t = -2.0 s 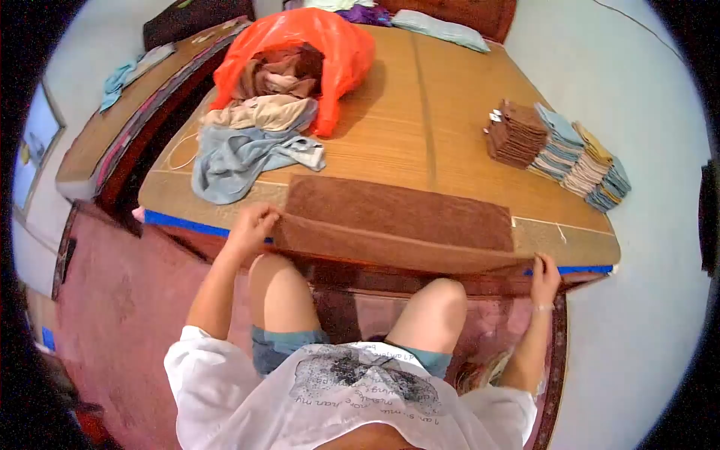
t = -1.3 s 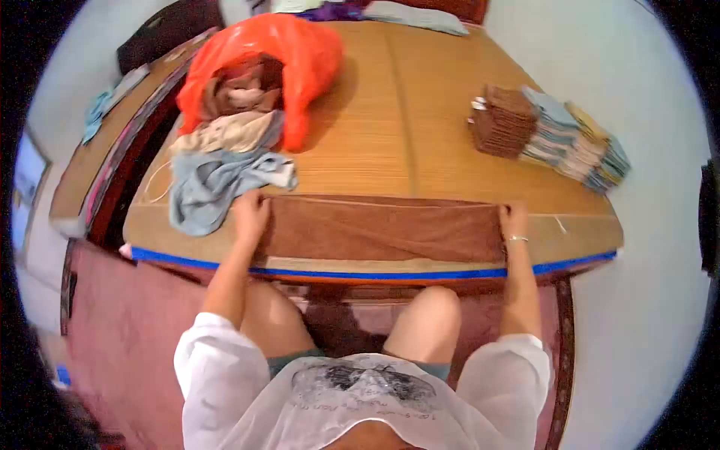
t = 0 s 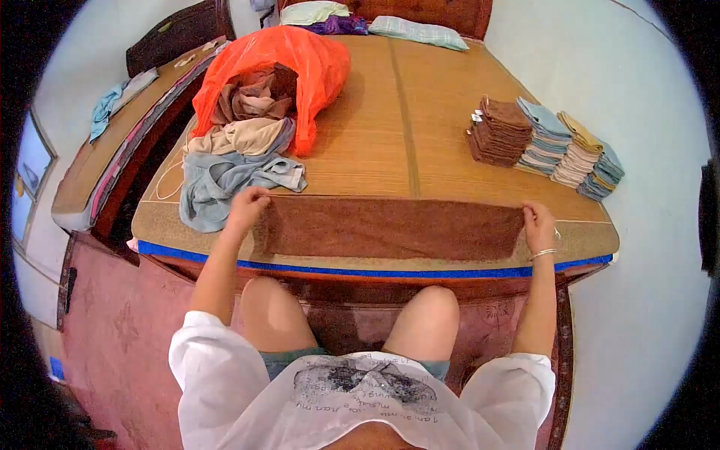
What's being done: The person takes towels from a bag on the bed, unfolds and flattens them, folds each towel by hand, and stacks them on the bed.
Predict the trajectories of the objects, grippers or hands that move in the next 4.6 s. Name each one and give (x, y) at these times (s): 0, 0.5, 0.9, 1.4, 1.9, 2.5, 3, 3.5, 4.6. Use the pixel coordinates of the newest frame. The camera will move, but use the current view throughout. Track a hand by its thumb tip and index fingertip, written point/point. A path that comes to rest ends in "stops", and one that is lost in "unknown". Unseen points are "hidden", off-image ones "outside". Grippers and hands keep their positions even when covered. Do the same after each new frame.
left hand: (266, 199)/(267, 194) (227, 195)/(229, 190) (256, 201)/(253, 196) (269, 199)/(262, 189) (336, 241)/(333, 208) (364, 244)/(357, 205) (320, 235)/(312, 202) (361, 243)/(351, 208) (381, 252)/(375, 213)
right hand: (527, 208)/(526, 202) (556, 214)/(555, 206) (501, 210)/(502, 206) (495, 209)/(501, 204) (417, 245)/(428, 217) (404, 241)/(415, 213) (435, 244)/(451, 217) (392, 239)/(403, 210) (381, 252)/(389, 221)

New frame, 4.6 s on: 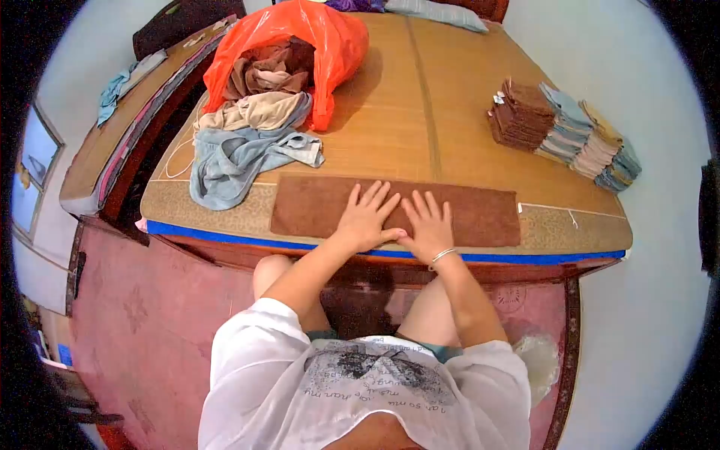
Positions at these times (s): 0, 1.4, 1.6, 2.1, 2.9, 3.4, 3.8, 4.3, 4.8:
brown towel: (397, 213) (397, 213) (397, 213) (398, 209) (453, 211) (452, 211) (447, 213) stops
left hand: (401, 232)/(395, 191) (324, 207)/(311, 175) (292, 198)/(275, 178) (320, 185)/(313, 178) (402, 200)/(395, 203) (414, 197)/(402, 192) (394, 204)/(389, 192) (417, 237)/(420, 219) (415, 234)/(418, 224)
right hand: (400, 231)/(409, 200) (480, 214)/(495, 194) (495, 218)/(512, 201) (431, 218)/(426, 209) (506, 203)/(509, 192) (507, 210)/(515, 200) (511, 209)/(518, 198) (467, 220)/(480, 197) (474, 221)/(482, 199)

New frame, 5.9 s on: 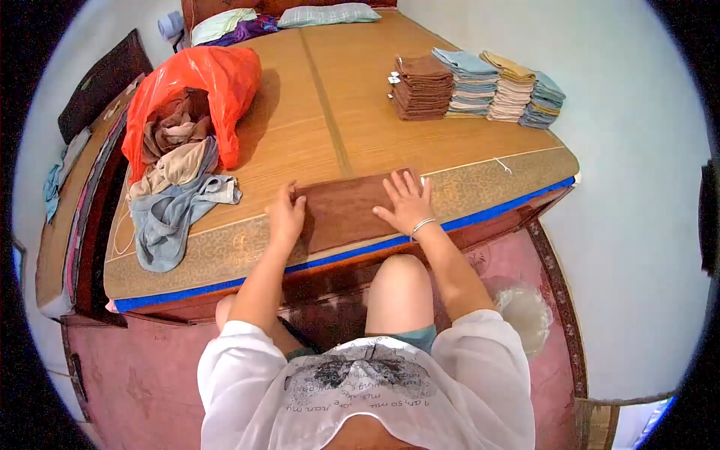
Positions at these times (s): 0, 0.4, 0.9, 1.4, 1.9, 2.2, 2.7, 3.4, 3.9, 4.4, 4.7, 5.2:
brown towel: (356, 210) (331, 218) (331, 218) (331, 218) (331, 218) (331, 218) (331, 218) (333, 218) (325, 217) (301, 218) (299, 223) (293, 225)
left hand: (303, 198)/(291, 181) (302, 218)/(297, 199) (327, 251)/(305, 203) (337, 241)/(317, 201) (347, 226)/(325, 190) (318, 225)/(297, 193) (346, 235)/(328, 201) unknown
right hand: (375, 210)/(387, 180) (327, 223)/(332, 193) (361, 206)/(372, 177) (357, 222)/(363, 191) (337, 214)/(338, 187) (364, 204)/(373, 176) (392, 216)/(404, 200) (386, 218)/(401, 218) (367, 211)/(374, 204) (331, 241)/(317, 215) (332, 240)/(319, 219) (330, 242)/(312, 224)

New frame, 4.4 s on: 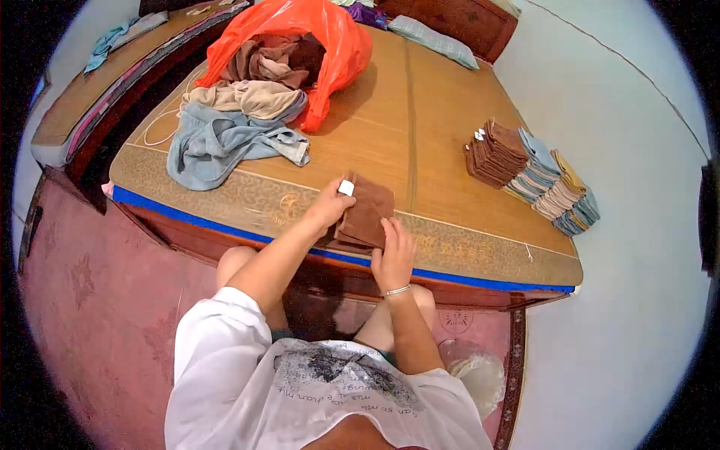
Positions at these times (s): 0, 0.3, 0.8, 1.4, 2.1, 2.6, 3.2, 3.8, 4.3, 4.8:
brown towel: (363, 214) (355, 216) (353, 216) (355, 220) (352, 218) (351, 222) (467, 192) (506, 135) stops
left hand: (357, 202)/(354, 185) (338, 202)/(329, 173) (337, 205)/(335, 176) (354, 209)/(345, 182) (341, 165)/(339, 162) (360, 202)/(348, 193) (378, 178)/(371, 179) stops
right hand: (380, 248)/(384, 220) (380, 246)/(382, 223) (376, 248)/(371, 224) (366, 261)/(365, 235) (341, 258)/(341, 217) (345, 260)/(341, 224) (488, 186)/(484, 182) (513, 157)/(511, 143) (514, 161)/(521, 146) (438, 180)/(451, 158)

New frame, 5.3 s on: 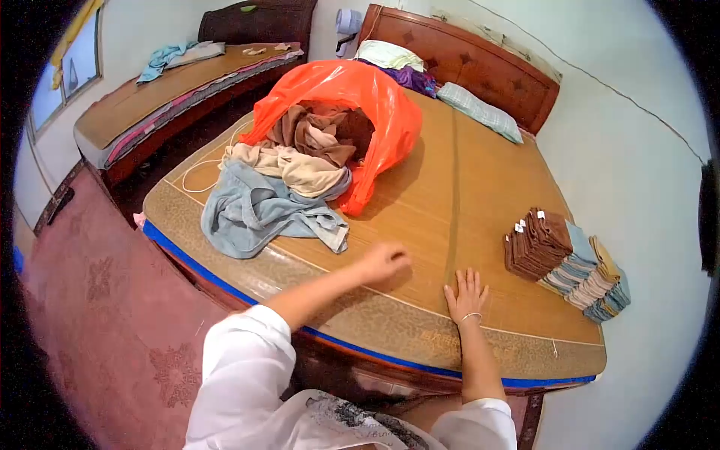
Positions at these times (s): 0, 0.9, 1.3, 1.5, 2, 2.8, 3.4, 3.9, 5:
light blue towel: (262, 211) (262, 211) (259, 210) (270, 223) (295, 266) (381, 319) stops
left hand: (407, 257)/(404, 256) (319, 220)/(329, 209) (326, 221)/(336, 210) (356, 244)/(360, 237) (415, 337)/(414, 330) (284, 269)/(300, 254) (279, 261)/(293, 253) (238, 270)/(240, 263) (260, 236)/(259, 230)
right hand: (445, 288)/(460, 271) (446, 287)/(460, 271) (446, 287)/(460, 271) (446, 286)/(460, 271) (418, 331)/(423, 307) (475, 370)/(481, 361) (445, 395)/(455, 388) (503, 401)/(504, 396) (500, 324)/(502, 319)

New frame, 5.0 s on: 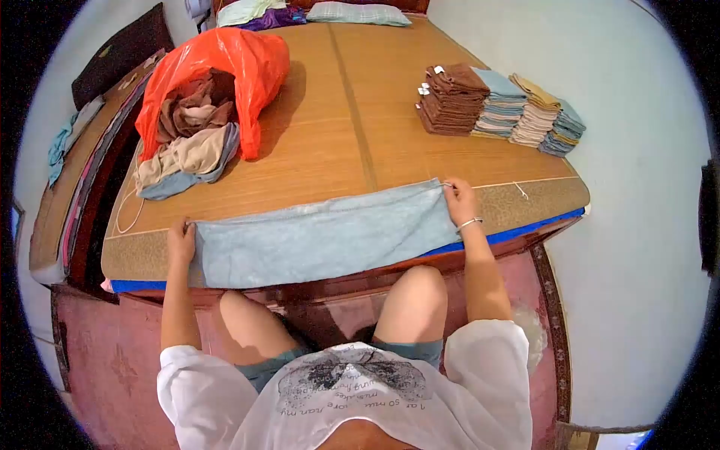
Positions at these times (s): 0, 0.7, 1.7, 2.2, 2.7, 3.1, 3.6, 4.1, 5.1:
light blue towel: (326, 238) (317, 240) (313, 244) (323, 254) (326, 236) (327, 222) stops
left hand: (190, 225)/(188, 221) (196, 235)/(191, 233) (182, 235)/(181, 233) (175, 248)/(175, 243) (167, 239)/(167, 231) (195, 210)/(192, 206) (200, 210)/(190, 203) (318, 246)/(311, 212) (342, 248)/(332, 211)
right hand: (445, 187)/(445, 182) (443, 184)/(444, 178) (465, 190)/(466, 179) (483, 197)/(484, 187) (497, 193)/(497, 185) (460, 177)/(463, 170) (452, 179)/(457, 167) (358, 243)/(361, 209) (363, 234)/(370, 204)

